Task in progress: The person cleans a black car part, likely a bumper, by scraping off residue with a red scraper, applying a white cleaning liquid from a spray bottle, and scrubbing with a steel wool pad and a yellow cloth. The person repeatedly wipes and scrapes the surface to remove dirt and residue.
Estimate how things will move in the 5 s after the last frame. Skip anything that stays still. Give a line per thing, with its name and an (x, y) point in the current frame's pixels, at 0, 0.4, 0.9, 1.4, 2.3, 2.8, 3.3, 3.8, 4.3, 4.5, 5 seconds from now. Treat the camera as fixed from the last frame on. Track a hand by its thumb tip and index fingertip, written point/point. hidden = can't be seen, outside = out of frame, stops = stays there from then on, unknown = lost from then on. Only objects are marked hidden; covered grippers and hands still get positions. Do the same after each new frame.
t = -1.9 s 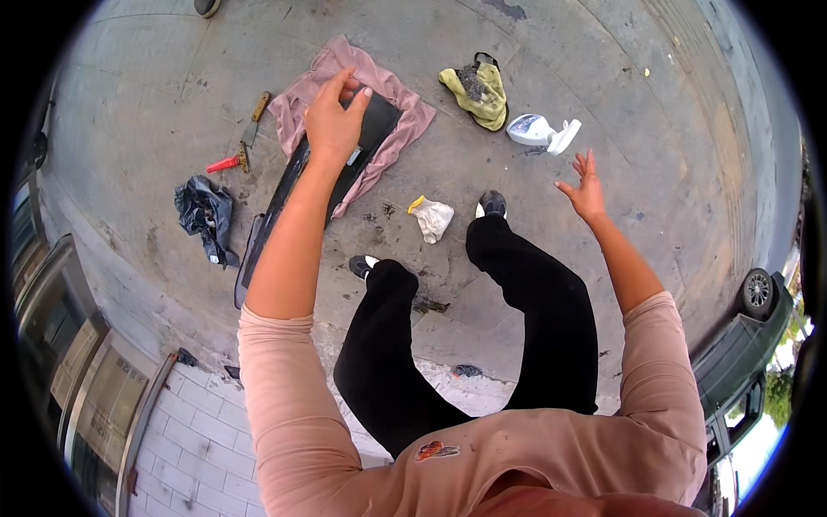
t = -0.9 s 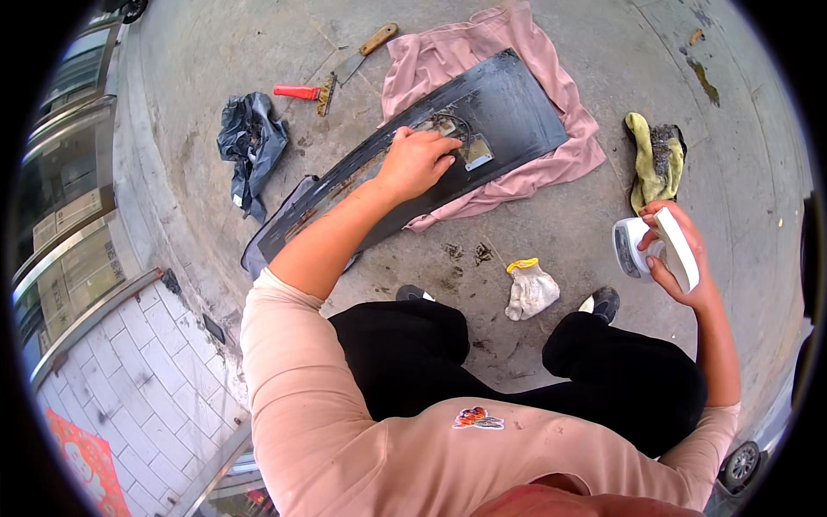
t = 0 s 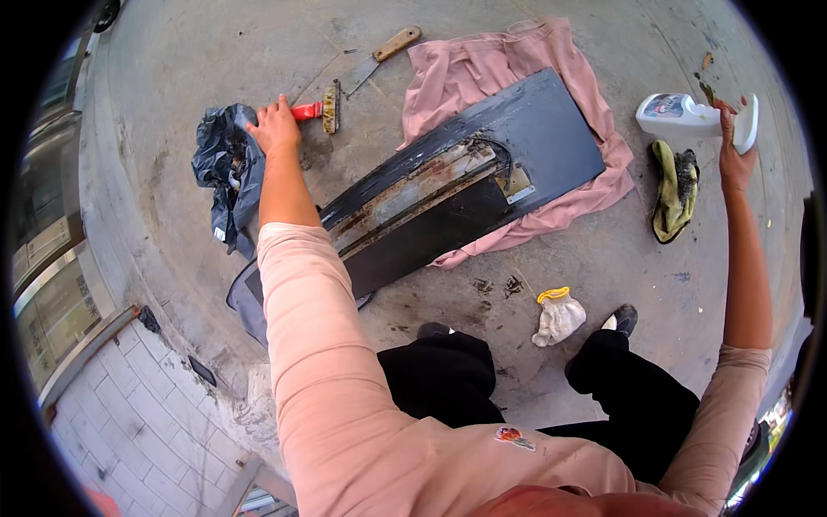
white spray bottle: (691, 118) (676, 108) stops
red-handled scraper: (311, 111) (338, 116) (541, 186) (562, 195) (559, 192) (541, 155) (519, 144) (490, 118) (541, 162) (561, 209) (566, 201)
left hand: (281, 124)/(279, 109) (331, 152)/(316, 140) (530, 233)/(521, 193) (577, 238)/(557, 204) (574, 232)/(552, 201) (558, 195)/(532, 163) (549, 172)/(511, 151) (526, 149)/(486, 127) (558, 205)/(534, 171) (574, 253)/(557, 216) (574, 248)/(566, 206)
right hand: (719, 106)/(728, 92) (695, 149)/(707, 136) (590, 159)/(590, 161) (578, 161)/(574, 163) stops

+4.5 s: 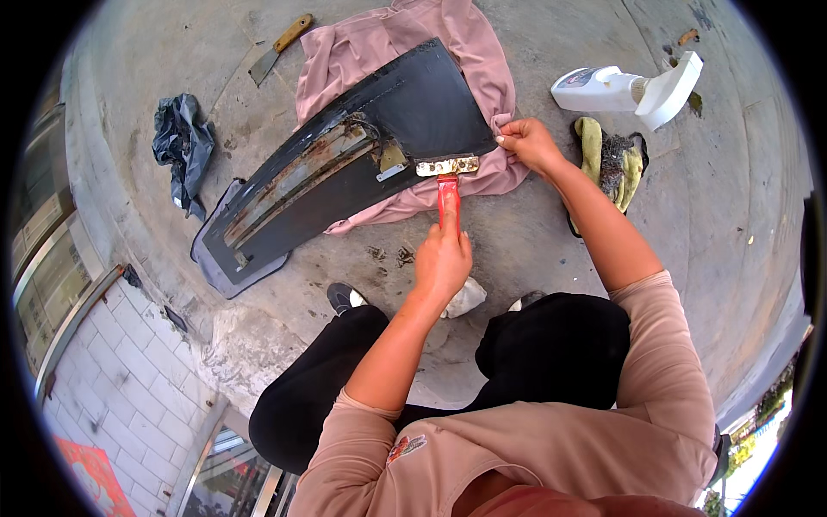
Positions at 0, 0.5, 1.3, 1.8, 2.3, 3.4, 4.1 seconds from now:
red-handled scraper: (448, 189) (455, 181) (445, 189) (444, 139) (430, 82) (424, 140) (211, 185)
left hand: (461, 236)/(446, 195) (463, 230)/(456, 186) (465, 233)/(446, 192) (463, 190)/(446, 149) (453, 123)/(428, 89) (379, 186)/(395, 128) (231, 205)/(217, 184)
right hand: (495, 139)/(494, 140) (498, 137)/(494, 138) (500, 138)/(494, 140) (500, 138)/(495, 139) (501, 139)/(495, 139) (622, 196)/(640, 187) (407, 170)/(393, 143)

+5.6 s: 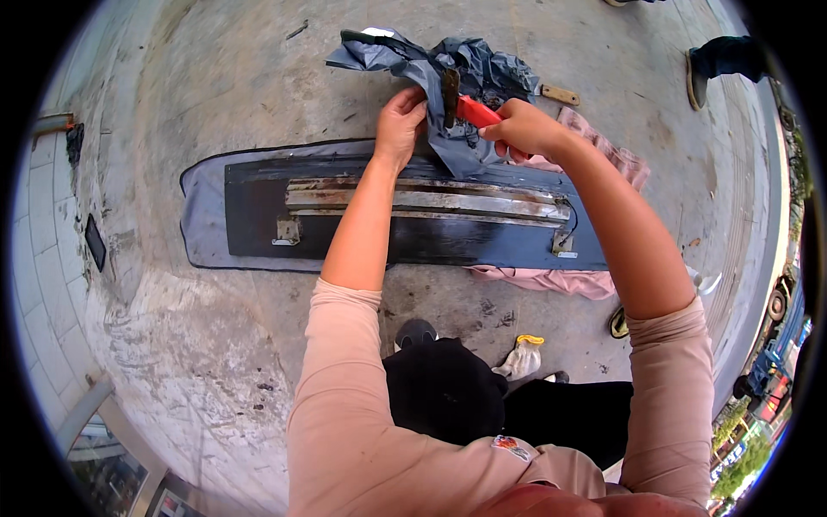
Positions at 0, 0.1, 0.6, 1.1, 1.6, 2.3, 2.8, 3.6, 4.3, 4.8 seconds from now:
red-handled scraper: (472, 110) (476, 112) (481, 113) (494, 98) (626, 166) (458, 99) (425, 94) (583, 209) (605, 353) (605, 353)
dark grey plastic bag: (446, 84) (453, 86) (461, 82) (467, 85) (384, 64) (382, 60) (392, 55) (397, 60) stops
left hand: (429, 100)/(425, 83) (445, 97)/(435, 80) (438, 82)/(439, 75) (452, 87)/(446, 73) (305, 60)/(290, 56) (328, 121)/(325, 114) (386, 99)/(381, 95) (336, 107)/(314, 95) (650, 278)/(665, 268) (664, 272)/(677, 247)
right hand: (481, 134)/(494, 141) (484, 136)/(498, 144) (490, 136)/(500, 141) (498, 125)/(505, 126) (625, 201)/(626, 212) (460, 126)/(469, 139) (423, 118)/(433, 129) (589, 252)/(583, 245) (600, 331)/(605, 324) (676, 273)/(700, 269)

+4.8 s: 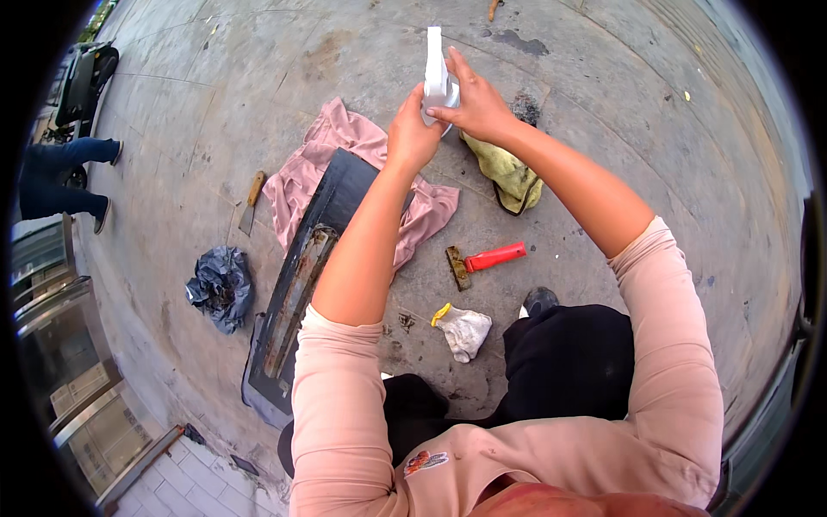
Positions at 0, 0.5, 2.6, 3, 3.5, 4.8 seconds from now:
white spray bottle: (439, 90) (430, 184) (392, 319) (331, 355) (298, 391) (344, 213)
left hand: (440, 119)/(416, 86) (366, 123)/(376, 108) (219, 338)/(225, 324) (199, 388)/(196, 377) (190, 442)/(184, 436) (186, 367)/(182, 350)
right hand: (431, 108)/(451, 51) (416, 172)/(388, 142) (388, 324)/(373, 320) (332, 363)/(322, 360) (293, 398)/(288, 394) (339, 175)/(314, 149)

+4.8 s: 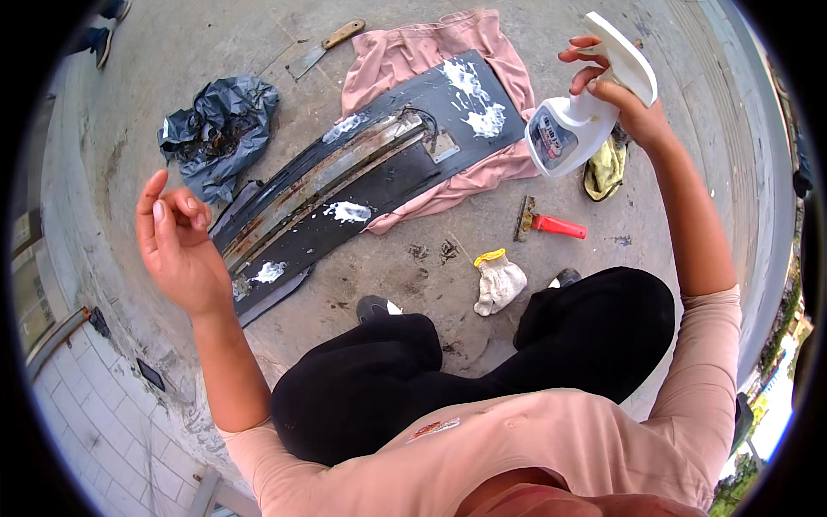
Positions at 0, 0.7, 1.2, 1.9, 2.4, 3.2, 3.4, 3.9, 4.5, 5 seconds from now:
white spray bottle: (581, 116) (634, 83) stops
steel wool pad: (621, 130) (621, 130) (629, 133) (489, 97) (509, 101) (489, 71) (515, 103) (474, 52) (517, 113) (501, 107)
yellow cloth: (605, 168) (605, 168) (604, 169) (545, 129) (546, 131) (536, 130) (543, 132) (533, 130) (547, 134) (553, 129)
left hand: (163, 207)/(168, 174) (617, 149)/(624, 142) (611, 142)/(620, 140) (492, 113)/(493, 101) (511, 111)/(514, 100) (497, 86)/(494, 82) (516, 112)/(516, 104) (480, 66)/(482, 56) (519, 124)/(522, 110) (517, 141)/(522, 128)
right hand: (593, 85)/(571, 44) (643, 105)/(651, 88) (607, 186)/(607, 177) (530, 149)/(529, 123) (533, 146)/(531, 128) (531, 144)/(526, 130) (533, 144)/(528, 130) (529, 143)/(523, 130) (539, 147)/(538, 132) (549, 129)/(537, 120)

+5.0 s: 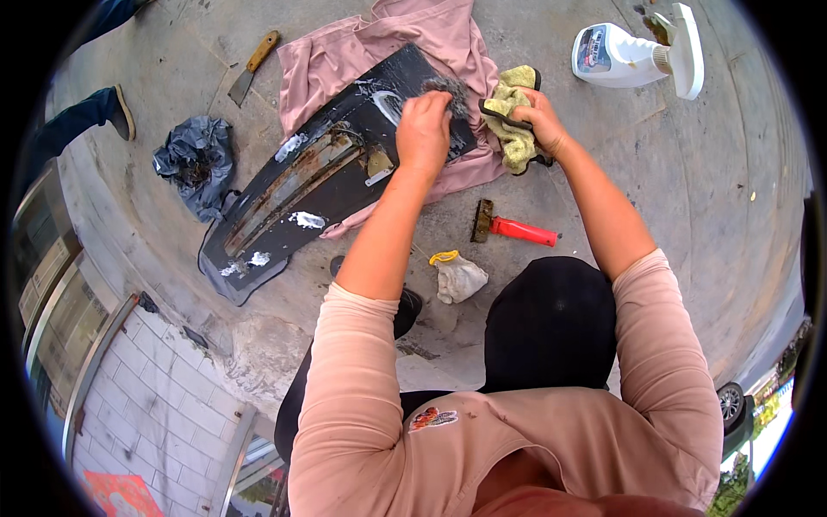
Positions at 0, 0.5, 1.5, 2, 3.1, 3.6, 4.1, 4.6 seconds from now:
steel wool pad: (445, 96) (477, 144) (452, 102) (479, 152) (385, 111) (438, 153) (332, 194) (372, 188)
yellow cloth: (514, 118) (514, 116) (515, 113) (512, 115) (485, 108) (487, 109) (501, 111) (506, 109)
left hand: (464, 138)/(469, 121) (467, 163)/(476, 150) (455, 136)/(469, 115) (464, 165)/(478, 150) (391, 129)/(393, 121) (446, 173)/(448, 167) (342, 203)/(330, 195) (352, 206)/(346, 197)
right hand: (511, 115)/(497, 103) (509, 105)/(499, 95) (511, 102)/(499, 91) (506, 105)/(497, 93) (473, 134)/(476, 104) (474, 130)/(476, 100) (478, 122)/(488, 90) (487, 122)/(493, 89)

